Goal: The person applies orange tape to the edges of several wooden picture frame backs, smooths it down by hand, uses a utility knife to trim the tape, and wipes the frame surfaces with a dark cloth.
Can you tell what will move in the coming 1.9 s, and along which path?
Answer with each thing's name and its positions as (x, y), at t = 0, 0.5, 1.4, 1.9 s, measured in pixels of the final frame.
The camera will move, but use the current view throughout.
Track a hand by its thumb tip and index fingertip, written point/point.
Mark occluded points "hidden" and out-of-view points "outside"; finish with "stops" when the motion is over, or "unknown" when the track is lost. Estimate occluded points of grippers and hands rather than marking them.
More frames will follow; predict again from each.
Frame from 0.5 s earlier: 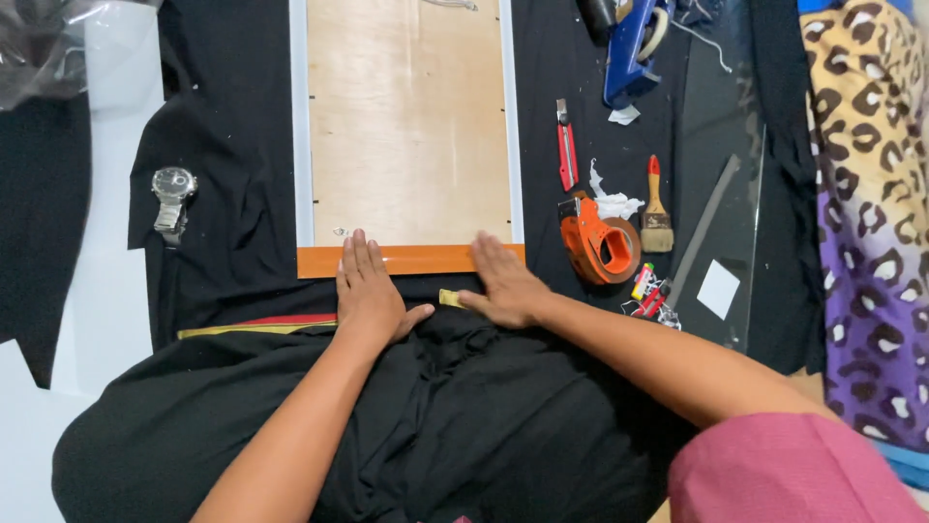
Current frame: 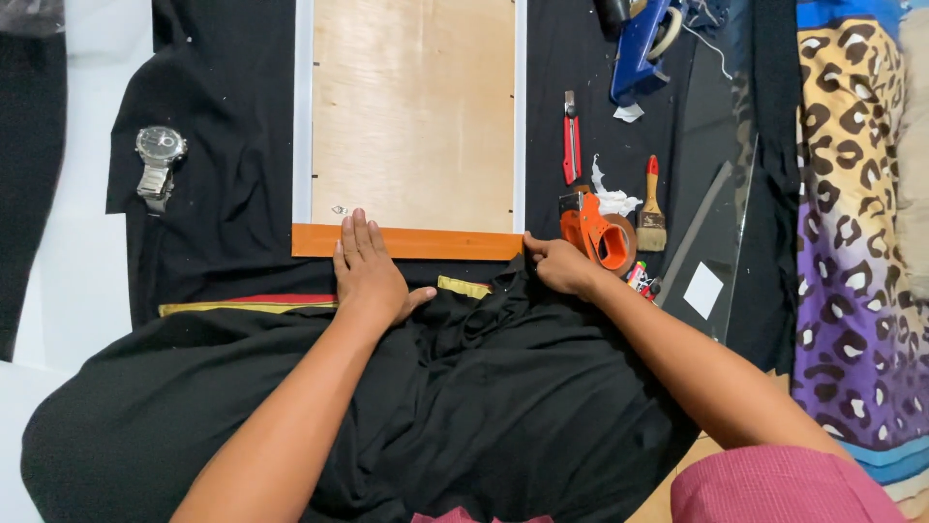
white picture frame with wooden back: (411, 105) (411, 105) (426, 95) (429, 90)
left hand: (433, 295)/(371, 224) (430, 287)/(351, 226) (358, 182)/(298, 161) (399, 219)/(359, 167)
right hand: (536, 263)/(522, 239) (509, 287)/(480, 250) (519, 184)/(529, 172) (426, 251)/(435, 192)

